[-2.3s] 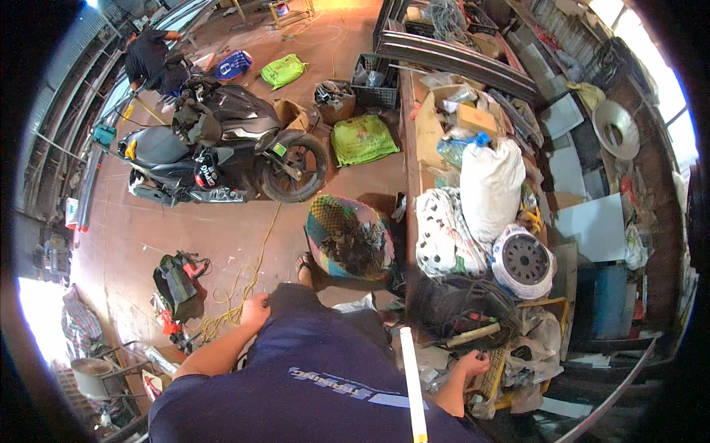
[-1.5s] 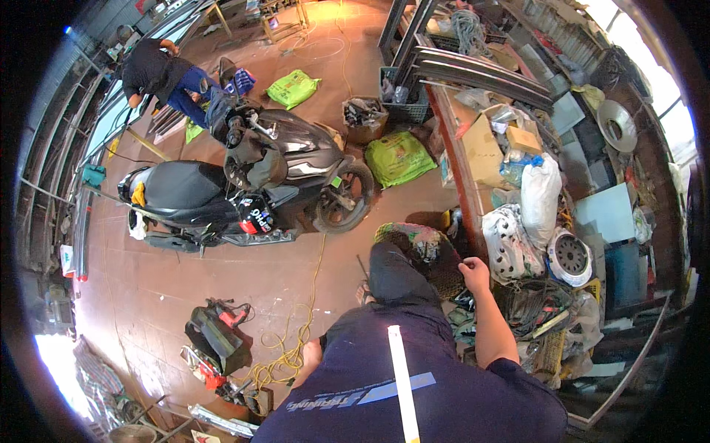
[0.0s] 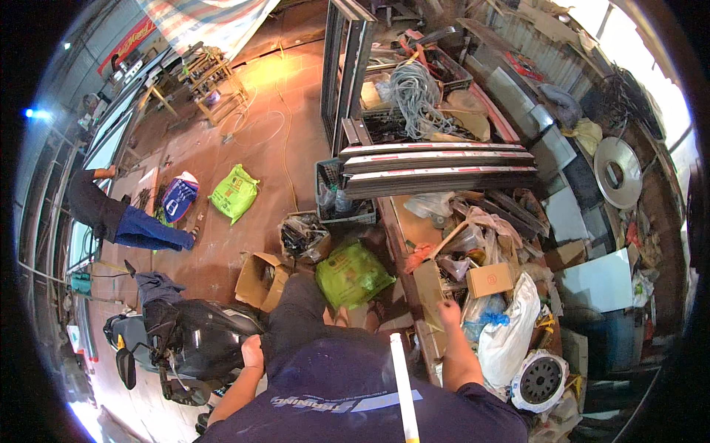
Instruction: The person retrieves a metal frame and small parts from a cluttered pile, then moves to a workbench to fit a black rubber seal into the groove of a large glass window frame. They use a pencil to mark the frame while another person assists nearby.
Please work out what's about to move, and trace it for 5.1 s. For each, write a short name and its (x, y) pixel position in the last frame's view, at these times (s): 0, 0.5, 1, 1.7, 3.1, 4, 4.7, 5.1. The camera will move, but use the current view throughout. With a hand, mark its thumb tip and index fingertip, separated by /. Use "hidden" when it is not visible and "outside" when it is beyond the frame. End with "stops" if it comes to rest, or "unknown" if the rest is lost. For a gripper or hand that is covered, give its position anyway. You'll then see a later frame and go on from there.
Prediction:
left hand: (258, 342)/(259, 345) (260, 317)/(260, 317) (243, 290)/(239, 291) (224, 256)/(224, 261) (246, 70)/(245, 71) (303, 36)/(302, 36) (321, 31)/(318, 31) (337, 27)/(335, 27)
right hand: (436, 303)/(438, 305) (419, 313)/(421, 312) (349, 225)/(359, 222) (334, 218)/(344, 220) (379, 9)/(383, 19) (361, 11)/(367, 13) (352, 13)/(354, 15) (347, 12)/(350, 12)

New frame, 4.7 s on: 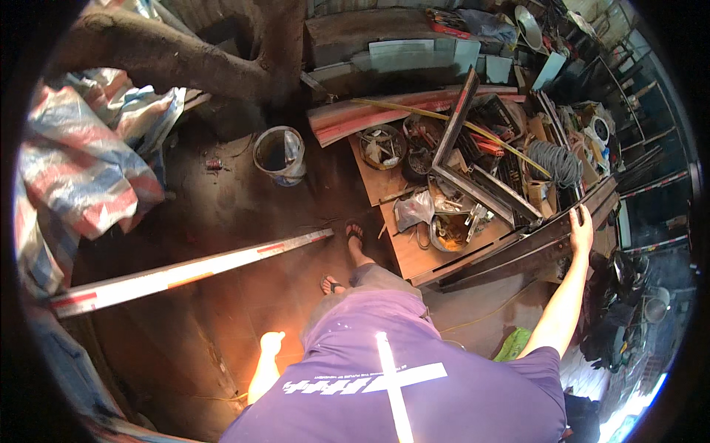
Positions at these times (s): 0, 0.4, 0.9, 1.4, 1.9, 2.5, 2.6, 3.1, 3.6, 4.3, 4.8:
L-shaped metal frame piece: (442, 155) (442, 155) (442, 155) (442, 155) (442, 155) (442, 155) (442, 151) (444, 148) (436, 145) (406, 176) (405, 176)
left hand: (287, 333)/(281, 340) (280, 296)/(276, 302) (291, 157)/(285, 155) (322, 138)/(318, 134) (330, 97)/(328, 96) (301, 105)/(300, 105) (295, 100)/(295, 102) (281, 113)/(278, 113) (307, 111)/(302, 108) (304, 127)/(297, 124) (311, 126)/(306, 123)
right hand: (572, 210)/(582, 204) (563, 221)/(579, 212) (565, 228)/(575, 221) (567, 230)/(580, 224) (400, 188)/(404, 193) (420, 162)/(433, 169) (435, 140)/(454, 144) (442, 117)/(460, 121) (430, 115)/(442, 113) (390, 133)/(403, 131) (478, 161)/(489, 175)

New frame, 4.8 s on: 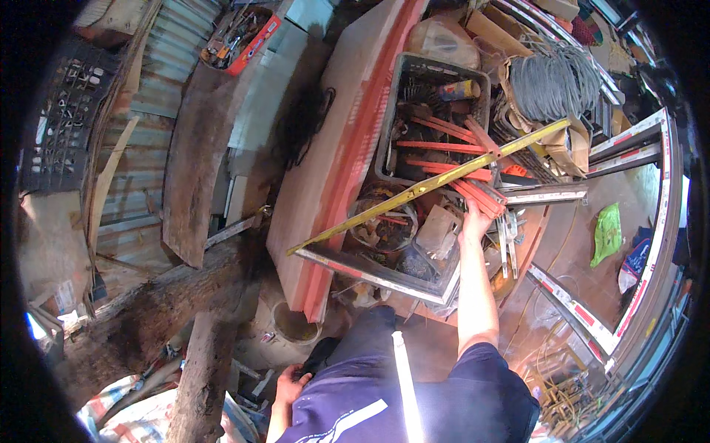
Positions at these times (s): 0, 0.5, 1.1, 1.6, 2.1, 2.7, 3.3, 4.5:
bundle of red metal tube brackets: (474, 194) (450, 163) (431, 181) stops
left hand: (310, 376)/(300, 366) (300, 369)/(292, 358) (296, 360)/(288, 349) (309, 373)/(300, 365) (307, 373)/(299, 366) (277, 351)/(275, 338) (271, 345)/(273, 343) (282, 351)/(278, 342)
right hand: (470, 196)/(493, 193) (405, 169)/(443, 163) (375, 262)/(399, 234) (388, 296)/(390, 270) (390, 290)/(389, 265) (394, 290)/(396, 271) (400, 333)/(409, 325) (396, 304)/(402, 298)

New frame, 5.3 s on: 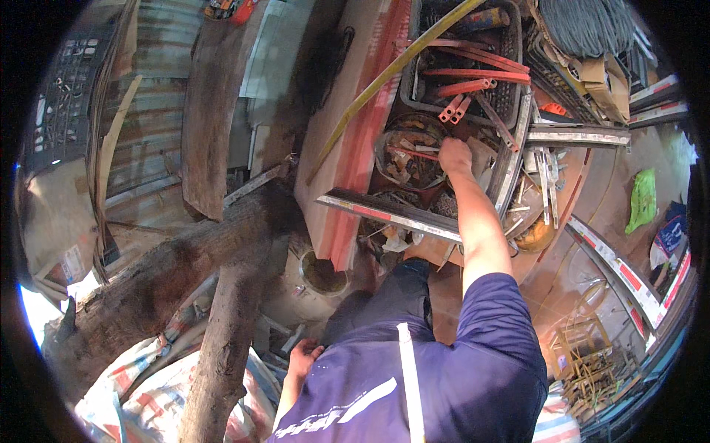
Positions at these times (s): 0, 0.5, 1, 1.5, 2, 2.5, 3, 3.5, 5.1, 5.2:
round container of hardware parts: (410, 157) (390, 183) (352, 246) (340, 250) (345, 237) (350, 236) (357, 238) (361, 236) (360, 248) (360, 247)
left hand: (323, 349)/(313, 340) (327, 294)/(323, 284) (356, 268)/(355, 239) (348, 273)/(351, 255) (353, 273)/(359, 249) (347, 288)/(366, 263) (351, 278)/(360, 263) (358, 273)/(379, 250) (373, 269)/(362, 254) (373, 269)/(362, 253)
right hand: (446, 147)/(448, 149) (443, 178)/(449, 175) (408, 249)/(418, 247) (387, 261)/(398, 260) (391, 252)/(399, 250) (390, 252)/(399, 250) (393, 255)/(406, 254) (401, 255)/(410, 256) (405, 265)/(415, 265) (404, 266)/(415, 265)

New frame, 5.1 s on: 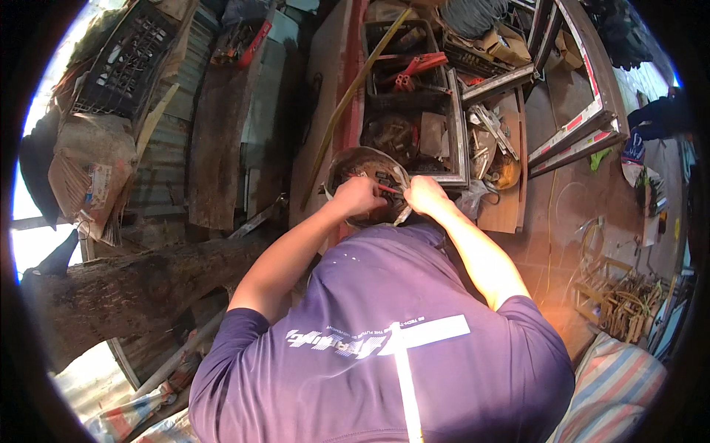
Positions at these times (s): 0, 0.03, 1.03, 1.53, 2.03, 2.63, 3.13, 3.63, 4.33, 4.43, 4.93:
handful of small black parts: hidden hidden hidden hidden hidden hidden (343, 211) (337, 187) hidden hidden hidden
left hand: (383, 202)/(371, 198) (384, 204)/(370, 198) (351, 144)/(368, 154) (370, 180)/(358, 177) (377, 179)/(364, 162) (371, 172)/(362, 169) (345, 202)/(353, 204) (331, 181)/(351, 174) (304, 154)/(307, 167) (314, 157)/(315, 162) (382, 178)/(375, 171)

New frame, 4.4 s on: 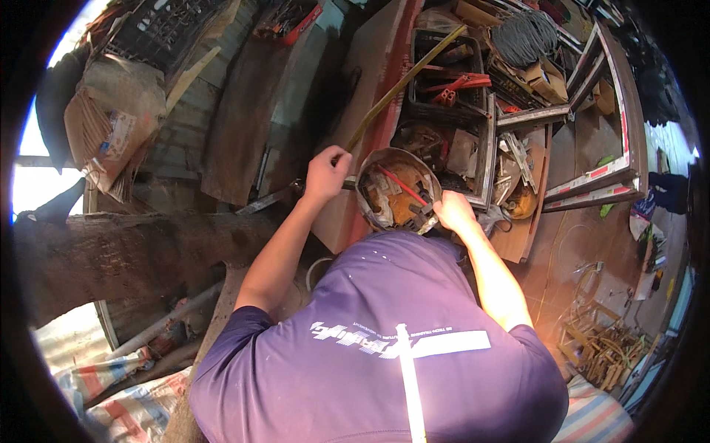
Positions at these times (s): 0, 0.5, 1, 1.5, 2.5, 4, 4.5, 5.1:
round container of hardware parts: (398, 190) (392, 193) (398, 191) (398, 191) (404, 191) (451, 152) (438, 144) (420, 152)
handful of small black parts: hidden hidden hidden hidden (402, 182) (405, 162) (389, 208) (384, 253)
left hand: (349, 156)/(348, 161) (408, 191)/(402, 182) (407, 197)/(409, 186) (403, 199)/(408, 188) (395, 159)/(419, 164) (367, 135)/(415, 137) (364, 180)/(402, 186) (394, 238)/(398, 250)
right hand: (438, 203)/(443, 204) (432, 200)/(436, 199) (431, 203)/(437, 204) (429, 202)/(436, 203) (435, 207)/(442, 208) (454, 179)/(456, 188) (445, 162)/(452, 175) (441, 255)/(442, 251)

